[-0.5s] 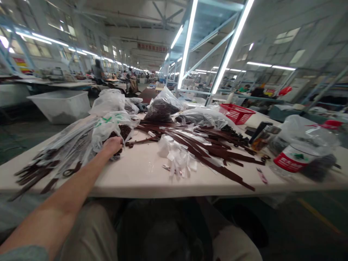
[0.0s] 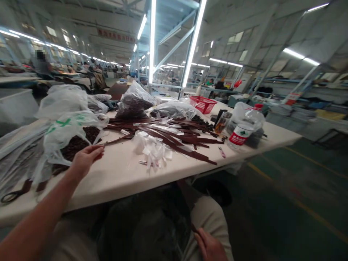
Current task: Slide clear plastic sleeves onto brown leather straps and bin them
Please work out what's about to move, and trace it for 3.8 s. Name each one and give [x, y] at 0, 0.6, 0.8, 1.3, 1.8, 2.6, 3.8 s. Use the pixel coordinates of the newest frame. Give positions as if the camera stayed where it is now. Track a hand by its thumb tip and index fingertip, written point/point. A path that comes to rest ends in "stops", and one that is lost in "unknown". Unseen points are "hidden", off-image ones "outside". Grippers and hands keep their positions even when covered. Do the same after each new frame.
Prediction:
brown leather strap: [196, 231] [181, 226] [181, 230] outside outside [183, 247] [168, 236]
small brown keeper loop: [103, 146] [164, 224] [160, 224] [161, 226] [165, 230] [165, 232] [169, 235]
left hand: [106, 148]/[104, 150] [164, 224]/[163, 217] [162, 222]/[164, 219] [162, 224]/[165, 220] [165, 233]/[167, 226] [165, 233]/[166, 228] [166, 242]/[168, 230]
right hand: [197, 237]/[195, 240] [182, 230]/[183, 237] [174, 228]/[176, 236] [164, 234]/[167, 239] [165, 233]/[165, 241] [163, 236]/[166, 240] [167, 246]/[168, 250]

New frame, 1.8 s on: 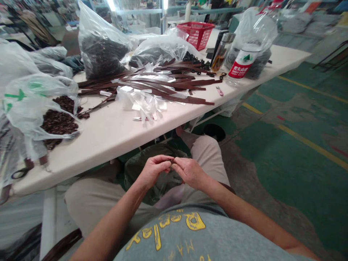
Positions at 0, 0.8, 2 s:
brown leather strap: [200, 174] [188, 169] [175, 166]
right hand: [172, 164]/[173, 169] [171, 167]/[174, 169] [176, 171]/[177, 174]

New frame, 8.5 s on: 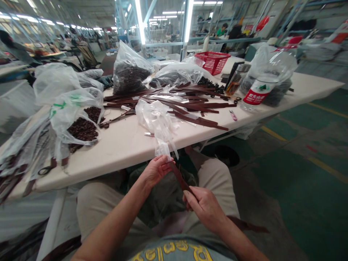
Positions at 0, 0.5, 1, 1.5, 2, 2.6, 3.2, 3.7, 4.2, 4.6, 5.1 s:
brown leather strap: [191, 194] [192, 189] [190, 184] [185, 183] [185, 184] [184, 193] [189, 199] [185, 190] [184, 190] [184, 190] [184, 183]
clear plastic sleeve: [163, 146] [167, 149] [171, 151] [173, 158] [170, 158] [166, 159] [171, 167] [171, 163] [167, 164] [168, 166] [178, 175]
left hand: [169, 155]/[168, 158] [172, 161]/[173, 164] [179, 169]/[181, 172] [176, 165]/[182, 166] [176, 169]/[177, 167] [171, 167]/[176, 167] [169, 166]/[174, 164] [175, 172]/[180, 166] [171, 166]/[176, 164] [168, 164]/[172, 161] [171, 167]/[176, 164]
right hand: [184, 189]/[186, 202] [176, 175]/[176, 187] [189, 184]/[186, 193] [183, 185]/[181, 193] [185, 189]/[184, 198] [177, 190]/[178, 193] [187, 201]/[186, 213] [182, 187]/[182, 196] [183, 189]/[185, 199] [184, 188]/[185, 198] [184, 186]/[185, 196]

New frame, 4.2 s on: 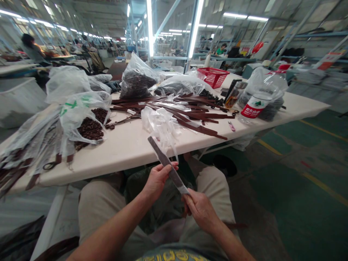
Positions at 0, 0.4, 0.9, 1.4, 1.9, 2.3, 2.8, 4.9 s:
brown leather strap: [185, 194] [186, 193] [185, 187] [185, 189] [196, 197] [203, 192] [191, 187] hidden
clear plastic sleeve: [170, 167] [170, 169] [180, 179] [181, 183] [189, 188] [201, 191] [192, 187] hidden
left hand: [174, 169]/[178, 168] [171, 166]/[175, 164] [175, 170]/[178, 167] [168, 164]/[170, 163] [167, 162]/[168, 162] [171, 167]/[172, 167] [180, 177]/[182, 176] [143, 160]/[144, 159]
right hand: [184, 192]/[185, 203] [185, 192]/[185, 202] [185, 190]/[186, 200] [183, 190]/[187, 199] [204, 207]/[208, 218] [219, 206]/[226, 219] [190, 186]/[195, 195] unknown

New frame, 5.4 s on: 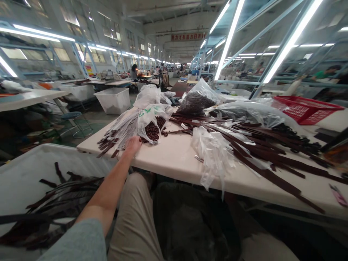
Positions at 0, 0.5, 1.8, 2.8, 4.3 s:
brown leather strap: hidden hidden outside [231, 250] [221, 235]
small brown keeper loop: hidden [183, 159] [220, 225] [214, 219] [226, 243]
left hand: [141, 144]/[143, 143] [181, 161]/[181, 156] [219, 230]/[220, 223] [215, 222]/[214, 216] [225, 250]/[226, 238]

